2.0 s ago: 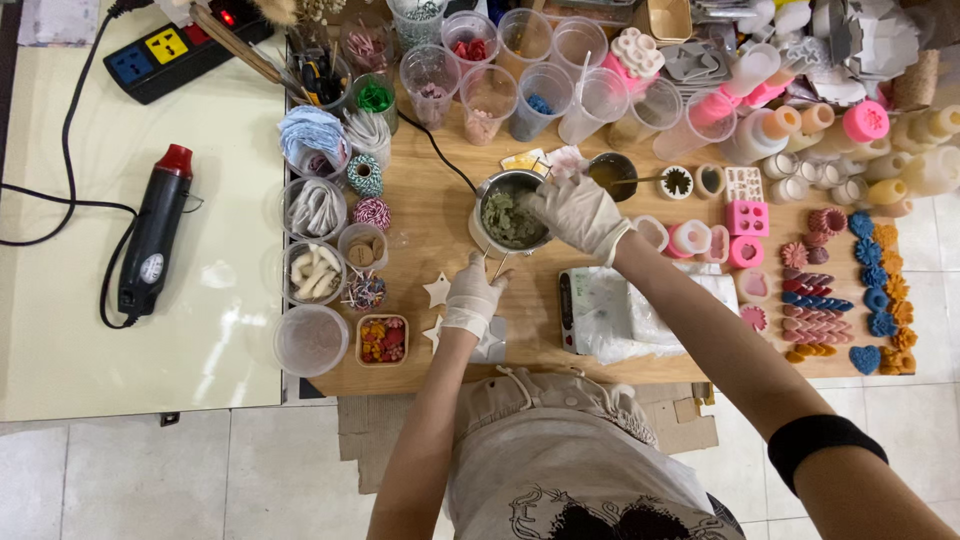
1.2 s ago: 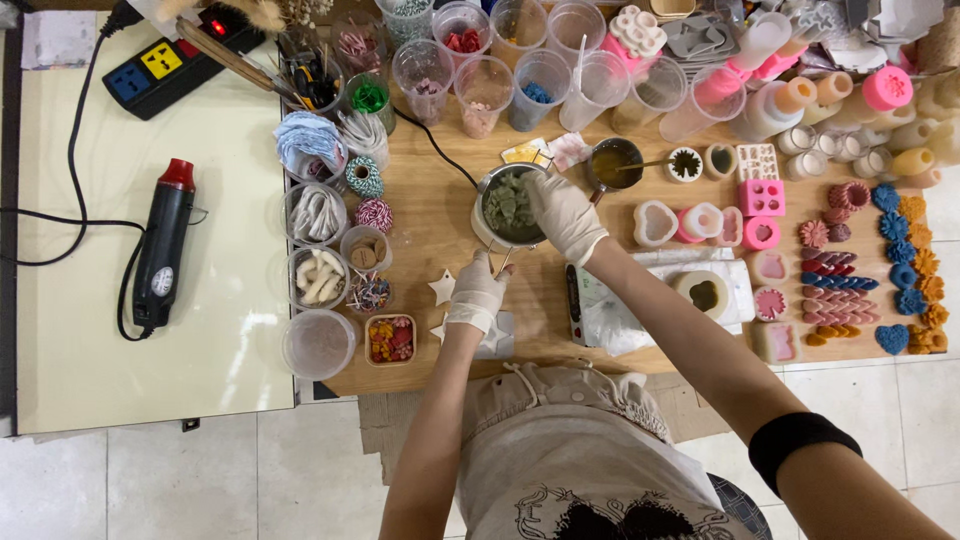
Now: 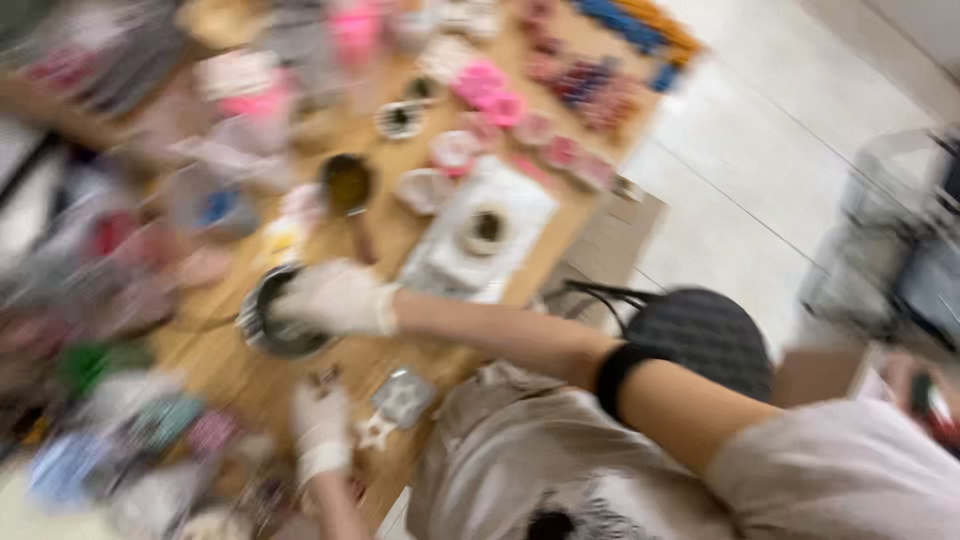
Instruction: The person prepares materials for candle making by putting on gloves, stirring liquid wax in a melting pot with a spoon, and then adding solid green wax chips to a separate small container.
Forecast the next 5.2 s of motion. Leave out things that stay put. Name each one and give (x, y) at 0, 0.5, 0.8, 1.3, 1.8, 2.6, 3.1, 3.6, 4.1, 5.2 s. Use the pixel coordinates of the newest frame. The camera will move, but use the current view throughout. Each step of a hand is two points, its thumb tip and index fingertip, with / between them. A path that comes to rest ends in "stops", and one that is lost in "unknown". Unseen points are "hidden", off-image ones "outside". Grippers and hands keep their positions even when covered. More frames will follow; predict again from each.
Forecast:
steel melting pot with wire handle: (288, 312) (297, 303) (300, 315) (316, 303) (274, 310) stops
silver stirring spoon: hidden hidden hidden hidden hidden (244, 329) (247, 341) (266, 343) (252, 344) (241, 331)
left hand: (333, 383)/(330, 382) (343, 357)/(329, 372) (339, 376)/(327, 379) (345, 369)/(334, 374) (317, 370)/(299, 380) (316, 368)/(299, 377) (315, 367)/(294, 371) stops
right hand: (299, 321)/(286, 318) (298, 304)/(287, 291) (308, 315)/(296, 312) (286, 300)/(271, 286) (258, 303)/(255, 313) (265, 319)/(239, 319) (275, 330)/(248, 338) (303, 330)/(282, 333) (277, 320)/(258, 322) (264, 328)/(255, 327)

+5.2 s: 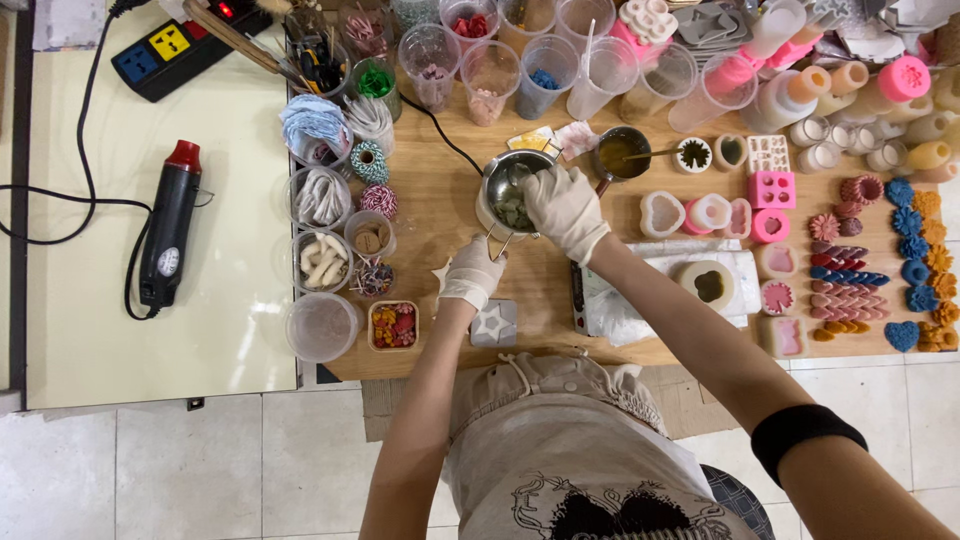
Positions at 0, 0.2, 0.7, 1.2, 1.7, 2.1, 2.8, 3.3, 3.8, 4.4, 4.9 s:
silver stirring spoon: (521, 181) (519, 182) (515, 184) (508, 203) (521, 212) (531, 196) (535, 197) (523, 215) (517, 205) (534, 184) (527, 195)
right hand: (533, 193)/(532, 187) (526, 206)/(523, 200) (536, 194)/(534, 184) (543, 218)/(514, 217) (552, 213)/(534, 201) (564, 196)/(547, 181) (566, 191)/(547, 181) (550, 214)/(530, 202) (546, 206)/(541, 195) (539, 181)/(538, 170) (551, 196)/(540, 191)

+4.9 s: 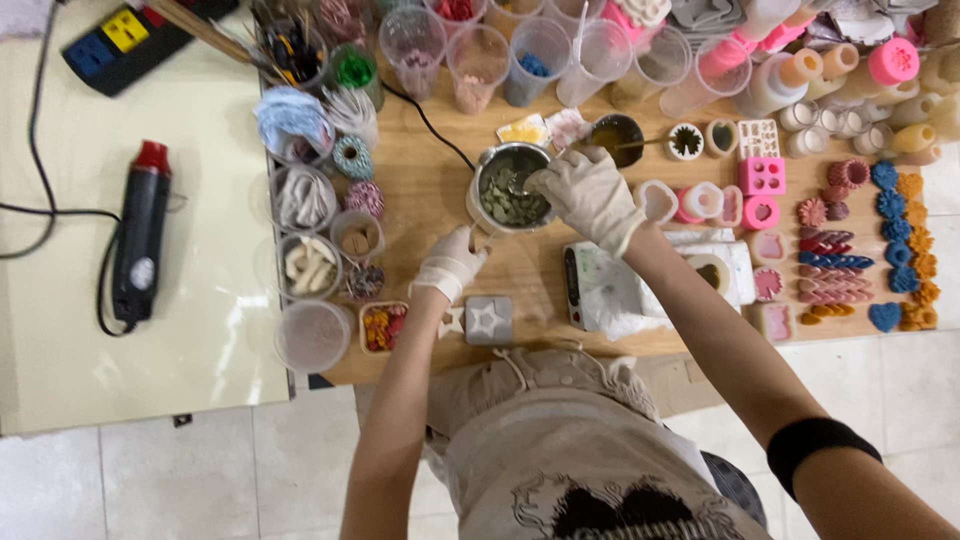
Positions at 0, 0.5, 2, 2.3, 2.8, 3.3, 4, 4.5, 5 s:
steel melting pot with wire handle: (516, 187) (515, 189) (497, 190) stops
silver stirring spoon: (519, 186) (519, 183) (510, 192) (515, 212) stops
round cream silicone mold with dark wax: (708, 276) (708, 276) (708, 276) (708, 276) (708, 276) (708, 276) (708, 276) (708, 276) (679, 281)
small saucepan with wooden handle: (615, 141) (615, 141) (615, 141) (615, 141) (615, 141) (615, 141) (615, 141) (565, 158) (531, 156)
left hand: (488, 250)/(469, 250) (488, 254)/(467, 250) (468, 324)/(438, 298) (505, 329)/(479, 303) (571, 319)/(547, 292) (663, 320)/(620, 296) (557, 214)/(535, 195) (525, 213)/(522, 214) (519, 222)/(514, 219)
right hand: (546, 191)/(535, 185) (543, 195)/(534, 190) (548, 218)/(529, 189) (742, 202)/(771, 164) outside (907, 193)/(937, 154) (887, 214)/(887, 181) (782, 242)/(772, 214) (685, 314)/(662, 243)

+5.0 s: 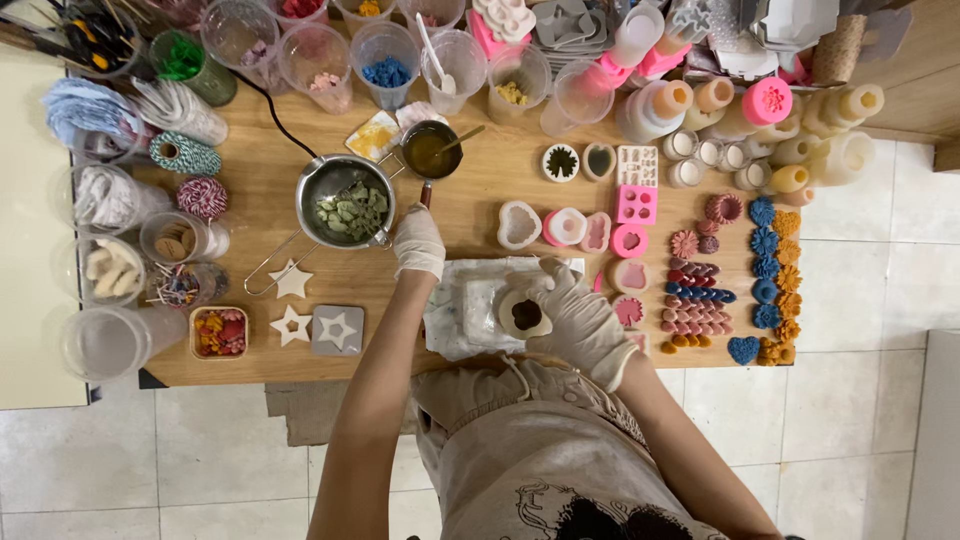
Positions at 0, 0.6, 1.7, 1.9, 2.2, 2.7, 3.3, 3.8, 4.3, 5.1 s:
round cream silicone mold with dark wax: (525, 312) (513, 289) (520, 271) (521, 266) (527, 238) (539, 182) (504, 155) (507, 161) (517, 150) (517, 150)
small saucepan with wooden handle: (430, 150) (433, 150) (434, 162) (434, 162) (434, 162) (434, 162) (434, 162) (434, 162) (438, 189) (432, 185)
pink-stained tissue: (418, 117) (418, 117) (418, 117) (418, 117) (418, 117) (418, 117) (418, 117) (418, 117) (418, 117) (432, 137)
left hand: (423, 218)/(419, 214) (450, 222)/(425, 213) (462, 242)/(438, 214) (463, 242)/(439, 213) (463, 238)/(439, 210) (469, 234)/(443, 204) (483, 239)/(457, 209) (474, 232)/(463, 206) (454, 246)/(445, 259) (455, 235)/(448, 251)
right hand: (531, 346)/(516, 269) (497, 304)/(481, 282) (504, 297)/(487, 267) (514, 297)/(494, 276) (513, 267)/(499, 239) (538, 209)/(527, 181) (502, 163)/(496, 148) (507, 178)/(491, 147) (486, 170)/(455, 149) (458, 175)/(448, 163)

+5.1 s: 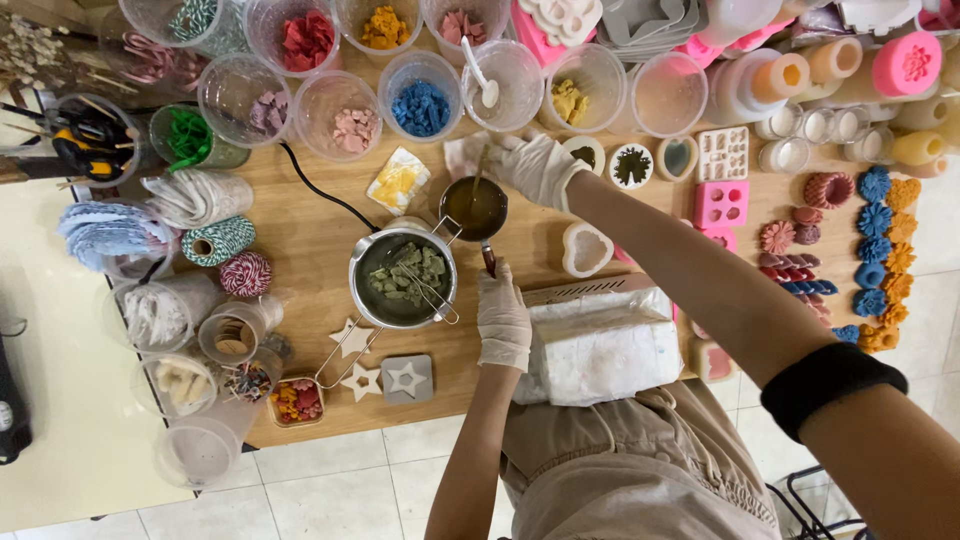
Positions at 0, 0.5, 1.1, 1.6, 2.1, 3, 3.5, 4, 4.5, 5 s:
small saucepan with wooden handle: (474, 208) (469, 208) (465, 210) (461, 196) (462, 176) (479, 175) (502, 167) (528, 151) (544, 148) (536, 146)
gold spoon: (477, 181) (477, 181) (477, 181) (477, 181) (477, 181) (477, 181) (477, 181) (477, 181) (517, 158) (546, 140)
pink-stained tissue: (470, 154) (530, 187) (541, 197) (516, 203) (532, 166) (537, 212) (596, 287) (593, 290) (407, 174) (411, 196)
left hand: (508, 265)/(499, 271) (507, 273)/(498, 269) (493, 263)/(497, 272) (495, 248)/(488, 256) (494, 230)/(491, 239) (498, 239)/(486, 245) (506, 231)/(492, 241) (519, 216)/(498, 214) (566, 269)/(543, 232) (534, 214)/(502, 196)
right hand: (501, 175)/(486, 160) (573, 237)/(549, 209) (538, 248)/(540, 211) (522, 246)/(519, 225) (532, 223)/(529, 182) (536, 224)/(535, 224) (594, 310)/(595, 304) (609, 306)/(605, 295) (467, 197)/(449, 174) (555, 123)/(563, 116)

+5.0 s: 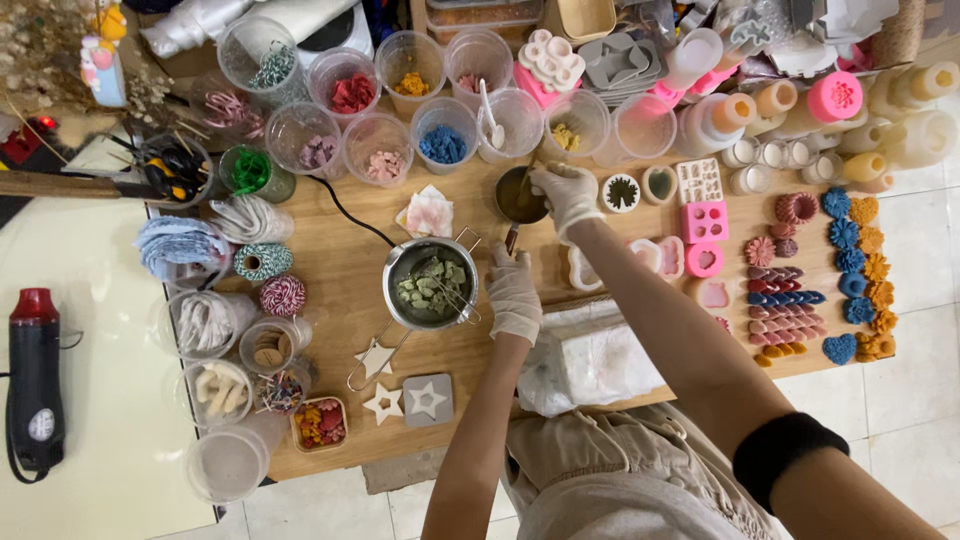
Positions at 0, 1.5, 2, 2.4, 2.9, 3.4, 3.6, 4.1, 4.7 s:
gold spoon: (526, 180) (531, 220) stops
left hand: (524, 251)/(497, 239) (506, 258)/(496, 261) (492, 260)/(492, 262) stops
right hand: (533, 172)/(539, 168) (549, 212)/(540, 213) (551, 201)/(545, 202) (549, 204)/(541, 203) (544, 204)/(535, 201) stops

